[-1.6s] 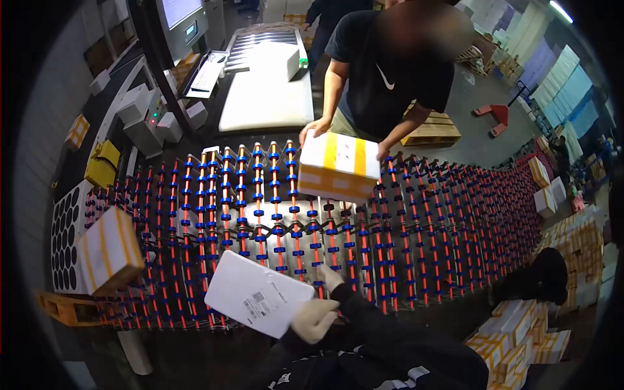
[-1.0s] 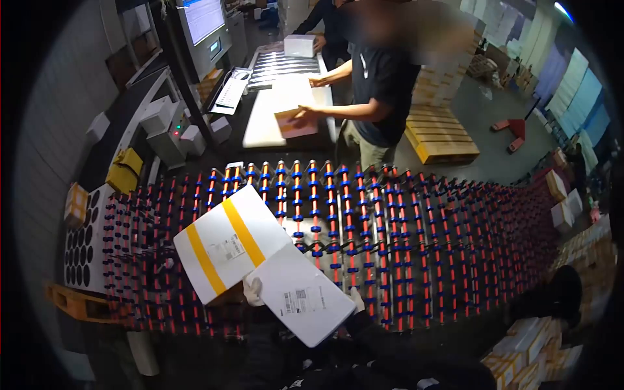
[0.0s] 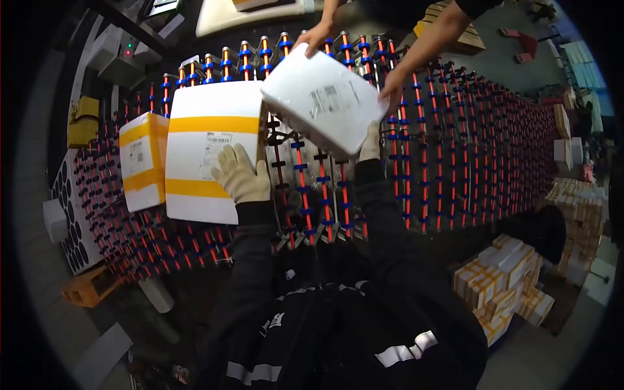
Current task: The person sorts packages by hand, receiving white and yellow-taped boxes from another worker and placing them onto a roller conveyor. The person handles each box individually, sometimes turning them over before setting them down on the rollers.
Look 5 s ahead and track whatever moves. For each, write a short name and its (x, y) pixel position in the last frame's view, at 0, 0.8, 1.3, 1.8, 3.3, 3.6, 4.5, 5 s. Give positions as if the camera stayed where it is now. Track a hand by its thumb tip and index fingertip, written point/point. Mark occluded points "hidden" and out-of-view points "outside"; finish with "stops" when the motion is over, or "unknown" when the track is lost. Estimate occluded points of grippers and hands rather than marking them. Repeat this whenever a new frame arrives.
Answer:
white foam box: (324, 100) outside outside outside outside outside hidden hidden
large yellow-taped foam box: (215, 151) (115, 201) (309, 137) (578, 154) (578, 154) (578, 154) hidden hidden
white foam box: (56, 220) (56, 220) (56, 220) (208, 233) (247, 176) (277, 124) (340, 61) (340, 61)
left hand: (260, 164)/(237, 148) (213, 209)/(191, 202) (298, 226)/(299, 209) (165, 232)/(170, 230) (194, 179)/(192, 169) (222, 132)/(218, 123) (186, 243)/(182, 241) (182, 197)/(167, 208)
right hand: (374, 122)/(363, 117) (249, 146)/(246, 122) (375, 133)/(378, 110) (309, 185)/(307, 176) (285, 153)/(265, 148) (327, 137)/(323, 131) (319, 184)/(318, 181) (305, 207)/(303, 202)

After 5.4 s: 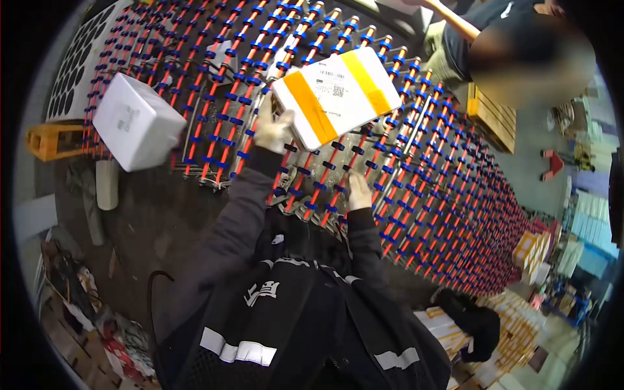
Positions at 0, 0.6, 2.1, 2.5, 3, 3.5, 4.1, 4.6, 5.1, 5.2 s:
yellow-taped foam box: (336, 96) (394, 134) outside stops
white foam box: (137, 122) (137, 122) (393, 83) (392, 95) (426, 109) (456, 154) (519, 30) stops
yellow-taped foam box: hidden hidden (132, 3) (132, 3) (365, 41) (290, 20) stops
white foam box: hidden hidden hidden hidden hidden hidden (234, 141) (244, 144) (294, 145) (338, 128)
left hand: (289, 110)/(275, 90) (353, 191)/(355, 176) (384, 97)/(373, 68) (246, 43)/(219, 29) (349, 79)/(352, 49) (300, 112)/(290, 89) (220, 186)/(203, 175) (223, 174)/(207, 165) (263, 197)/(247, 163) (310, 162)/(296, 125)
right hand: (352, 177)/(351, 171) (397, 163)/(398, 157) (401, 137)/(406, 135) (368, 163)/(372, 159) (428, 144)/(445, 139) (452, 185)/(457, 190) (305, 153)/(306, 142) (307, 114)/(310, 105) (332, 99)/(326, 95) (375, 96)/(372, 89)

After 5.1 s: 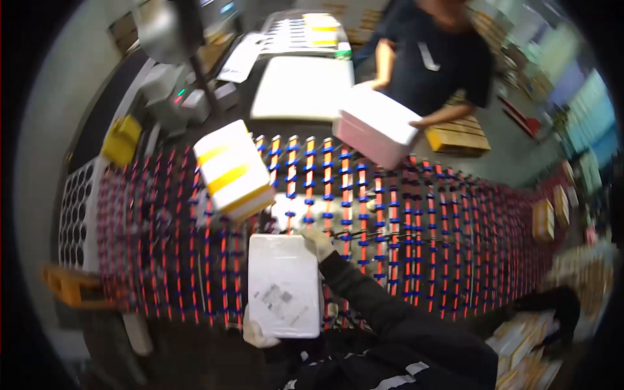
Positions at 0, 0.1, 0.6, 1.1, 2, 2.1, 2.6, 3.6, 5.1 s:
white foam box: (284, 285) (309, 260) (368, 183) (374, 181) (378, 164) (378, 164) (378, 164) (378, 164) hidden
white foam box: hidden hidden hidden hidden (60, 155) (60, 155) (60, 155) (110, 311) (256, 243)
left hand: (277, 329)/(254, 308) (298, 295)/(275, 273) (316, 221)/(318, 215) (291, 267)/(297, 264) (274, 273)/(279, 269) (288, 279)/(289, 273) (248, 285)/(252, 280) (136, 333)/(142, 335) (215, 275)/(198, 269)
right hand: (300, 230)/(294, 229) (330, 213)/(326, 209) (363, 205)/(385, 191) (388, 200)/(393, 193) (382, 295)/(389, 290) (382, 293)/(387, 290) (385, 288)/(388, 288) (386, 288)/(391, 291) (261, 217)/(261, 197)

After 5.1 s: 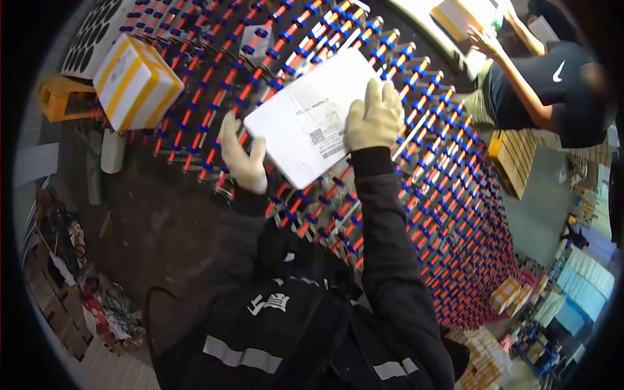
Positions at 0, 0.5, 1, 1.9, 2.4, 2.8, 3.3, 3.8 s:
white foam box: (317, 117) (378, 144) (440, 207) (471, 18) stops
yellow-taped foam box: (137, 83) (137, 83) (144, 86) (244, 129) (396, 118) (397, 120) outside outside
yellow-taped foam box: hidden hidden hidden hidden hidden hidden (151, 67) (291, 115)
left hand: (257, 135)/(237, 116) (346, 142)/(349, 122) (132, 119)/(121, 125) (191, 114)/(196, 97) (445, 138)/(450, 108) (357, 157)/(367, 133) (130, 110)/(123, 107) (214, 118)/(217, 111)
right hand: (361, 102)/(376, 81) (449, 164)/(451, 169) (403, 222)/(404, 219) (322, 147)/(319, 144) (459, 172)/(438, 151) (400, 201)/(393, 195) (362, 197)/(357, 193) (337, 166)/(330, 162)

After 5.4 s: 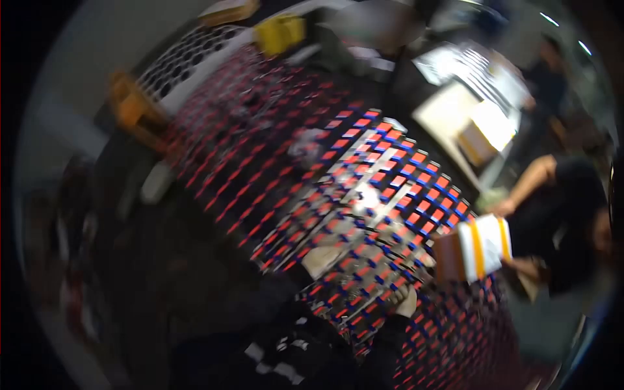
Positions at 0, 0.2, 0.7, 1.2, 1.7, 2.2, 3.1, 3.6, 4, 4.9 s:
large yellow-taped foam box: (229, 10) (229, 10) (229, 10) (312, 179) (478, 351) outside stops
left hand: (333, 260)/(339, 252) (298, 229)/(303, 226) (232, 215)/(235, 210) (241, 183)/(231, 174) (393, 312)/(399, 302) (377, 309)/(378, 301) (337, 271)/(334, 260) (325, 276)/(317, 251) (324, 274)/(314, 254) (325, 270)/(316, 255)
right hand: (413, 286)/(408, 287) (387, 288)/(381, 287) (381, 278)/(375, 280) (381, 300)/(379, 297) (367, 347)/(365, 346) (374, 337)/(371, 335) (377, 332)/(390, 337) (363, 327)/(396, 339) (365, 324)/(394, 339) (361, 322)/(391, 341)

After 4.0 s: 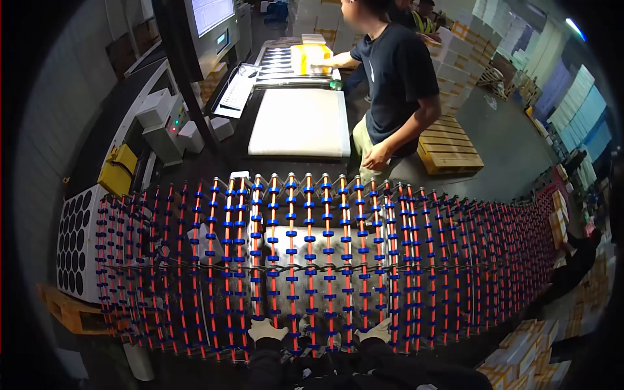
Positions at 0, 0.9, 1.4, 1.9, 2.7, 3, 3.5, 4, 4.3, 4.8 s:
left hand: (286, 330)/(267, 323) (284, 327)/(268, 322) (287, 330)/(268, 324) (289, 340)/(270, 333) (291, 354)/(271, 347) (288, 352)/(271, 348) (284, 347)/(271, 346) (282, 348)/(269, 348) (278, 348)/(264, 349) (289, 260)/(280, 243)
right hand: (359, 331)/(393, 319) (356, 332)/(394, 321) (359, 331)/(395, 319) (361, 331)/(392, 319) (369, 343)/(388, 334) (359, 350)/(386, 336) (360, 350)/(387, 334) (362, 352)/(386, 332) (361, 352)/(386, 332) (359, 348)/(385, 331)

